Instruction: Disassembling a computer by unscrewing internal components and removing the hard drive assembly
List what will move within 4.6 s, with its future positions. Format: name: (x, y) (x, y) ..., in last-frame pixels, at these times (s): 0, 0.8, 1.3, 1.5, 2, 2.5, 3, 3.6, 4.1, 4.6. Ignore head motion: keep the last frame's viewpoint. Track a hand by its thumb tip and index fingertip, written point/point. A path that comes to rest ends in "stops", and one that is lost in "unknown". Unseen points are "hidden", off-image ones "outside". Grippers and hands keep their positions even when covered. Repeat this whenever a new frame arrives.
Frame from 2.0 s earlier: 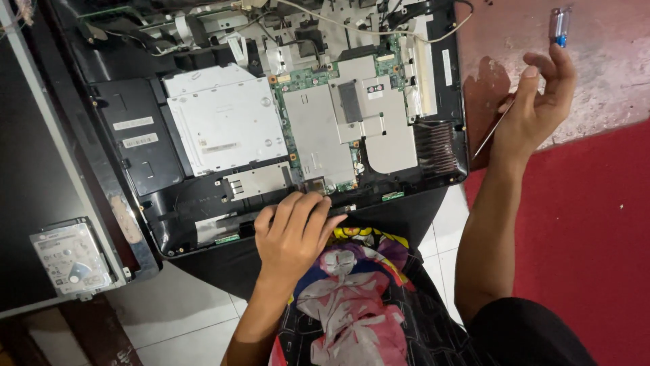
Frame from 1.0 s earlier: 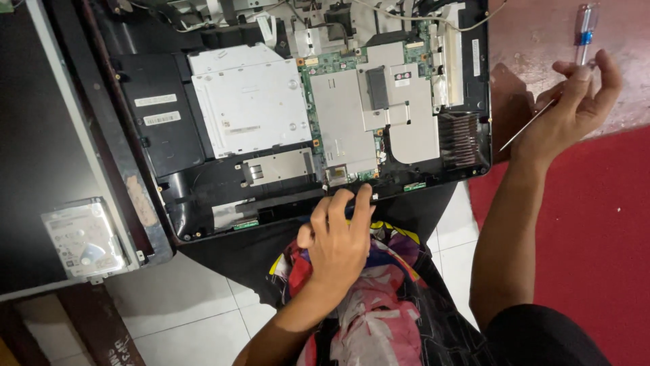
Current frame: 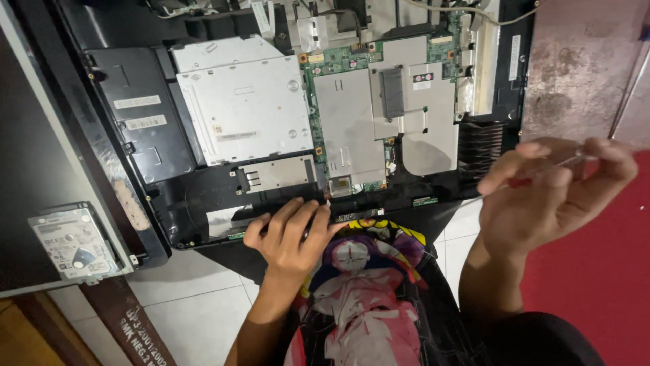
red-handled screwdriver: (543, 168) (453, 187) (436, 207) (402, 213) (401, 208) (391, 213) (395, 216) (400, 213) stops
left hand: (344, 222)/(325, 214) (351, 228)/(328, 201) (378, 235)/(347, 199) (393, 219)/(378, 191) (373, 200)/(373, 197) (370, 197)/(372, 199) (371, 199)/(372, 200) (371, 197)/(372, 198) stops
right hand: (558, 152)/(585, 156) (494, 190)/(523, 172) (439, 220)/(469, 204) (424, 250)/(421, 246) (455, 260)/(430, 268) (432, 282)/(440, 269) (476, 299)/(457, 270) (467, 283)/(466, 265) (466, 262)/(469, 245) (459, 260)/(461, 247)

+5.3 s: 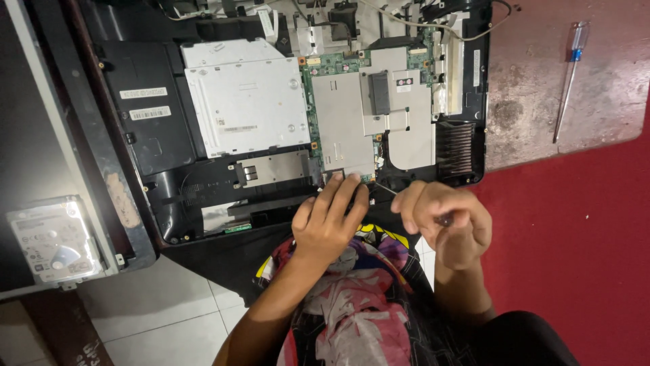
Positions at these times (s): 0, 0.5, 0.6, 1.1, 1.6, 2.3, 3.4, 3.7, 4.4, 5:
red-handled screwdriver: (391, 192) (392, 189) (391, 189) (394, 188) (425, 177) (453, 168) (543, 165) (543, 128) (557, 129) (550, 132)
left hand: (361, 187)/(364, 188) (365, 186)/(365, 188) (364, 186)/(365, 188) (364, 186)/(366, 189) (365, 185)/(367, 186) (386, 203)/(374, 191) (445, 180)/(449, 184) (522, 75)/(516, 74) outside/(504, 1) (524, 2)/outside
right hand: (468, 221)/(436, 215) (473, 215)/(438, 207) (475, 219)/(452, 203) (478, 209)/(446, 195) (501, 182)/(492, 169) (531, 140)/(518, 140) (628, 154)/(617, 149) (617, 110)/(604, 109) (616, 113)/(606, 113) (619, 113)/(605, 102)

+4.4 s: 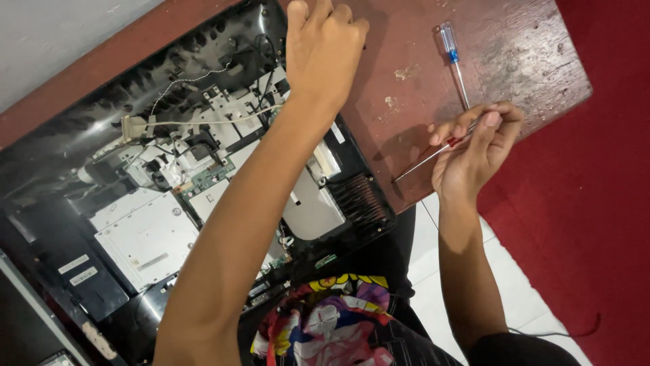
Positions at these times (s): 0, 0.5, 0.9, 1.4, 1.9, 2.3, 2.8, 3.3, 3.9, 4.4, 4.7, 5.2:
red-handled screwdriver: (445, 148) (443, 151) (415, 177) (373, 217) (321, 267) (303, 268) (298, 256) (241, 233) (151, 196) (151, 196) (127, 214) (134, 205)
left hand: (333, 40)/(344, 45) (153, 185)/(133, 180) (233, 311)/(209, 296) (234, 314)/(218, 314) (239, 319)/(204, 304) (246, 283)/(203, 254) (265, 272)/(204, 250) (266, 266)/(214, 247) (261, 268)/(210, 249) stops
right hand: (493, 115)/(489, 114) (499, 112)/(482, 104) (530, 132)/(526, 139) (308, 282)/(293, 290) (393, 263)/(374, 270) (360, 260)/(361, 271) (352, 231)/(348, 251) (307, 180)/(324, 188) (155, 160)/(187, 175) (155, 164)/(185, 175) (120, 189)/(135, 189) (133, 176)/(146, 177)

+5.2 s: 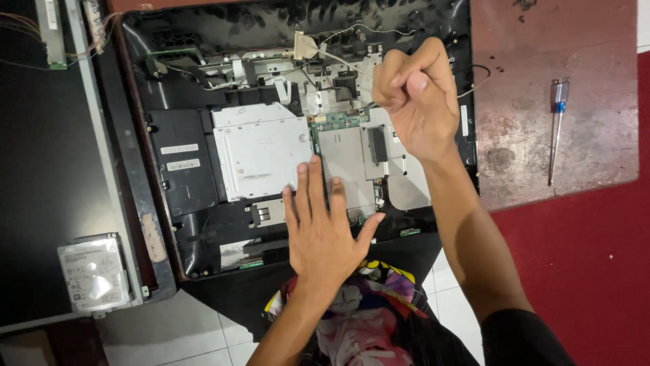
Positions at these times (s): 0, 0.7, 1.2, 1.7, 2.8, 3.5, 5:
red-handled screwdriver: (374, 106) (368, 106) (370, 108) (371, 106) (385, 94) (394, 94) (387, 100)
right hand: (410, 79)/(402, 86) (403, 83)/(391, 90) (388, 92)/(376, 99) (408, 79)/(410, 75) (405, 73)/(394, 71) (424, 73)/(389, 74) (417, 81)/(404, 73)

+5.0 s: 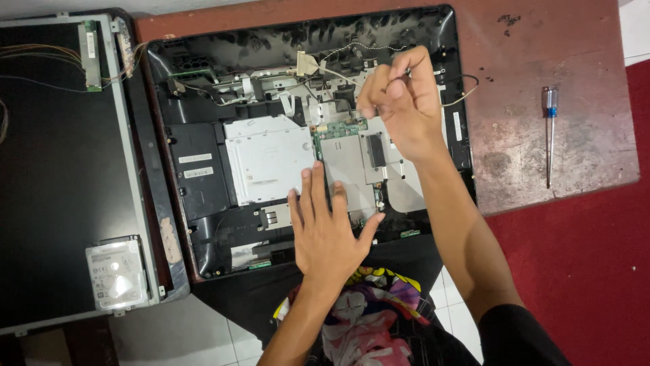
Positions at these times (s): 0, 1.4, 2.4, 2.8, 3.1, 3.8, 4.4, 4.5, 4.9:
red-handled screwdriver: (378, 104) (379, 94) (447, 167) (500, 184) (539, 182) (548, 168) (550, 167) (550, 166) (539, 166)
left hand: (384, 213)/(338, 186) (383, 214)/(338, 185) (393, 230)/(375, 216) (405, 223)/(403, 222) (438, 203)/(435, 203) (480, 66)/(489, 66) (506, 45)/(528, 44) (549, 23)/(563, 17) (368, 191)/(356, 179)
right hand: (401, 86)/(392, 80) (408, 68)/(379, 73) (506, 129)/(495, 125) (563, 162)/(560, 159) (604, 163)/(587, 156) (597, 157)/(585, 151) (600, 156)/(585, 148) (601, 156)/(587, 151) (596, 151)/(586, 145)

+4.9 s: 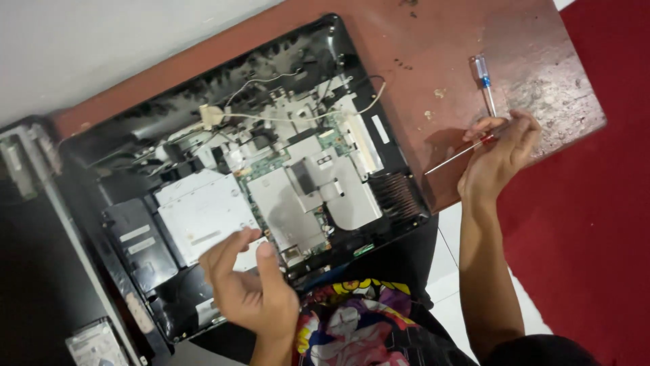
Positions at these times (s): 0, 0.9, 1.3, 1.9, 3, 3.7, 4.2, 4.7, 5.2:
red-handled screwdriver: (472, 147) (439, 137) (438, 135) (440, 139) (440, 139) (436, 138) (436, 153) (431, 152) (408, 188)
left hand: (261, 242)/(247, 233) (223, 279)/(195, 262) (259, 263)/(224, 240) (234, 264)/(203, 247) (282, 264)/(258, 233) (245, 262)/(216, 243) (185, 289)/(153, 283) (157, 293)/(106, 282) (143, 299)/(101, 275)
right hand: (520, 120)/(512, 115) (434, 127)/(447, 105) (432, 124)/(446, 108) (433, 124)/(444, 109) (435, 125)/(437, 115) (428, 126)/(436, 114) (450, 121)/(448, 112) (431, 121)/(439, 110) (416, 178)/(423, 160)

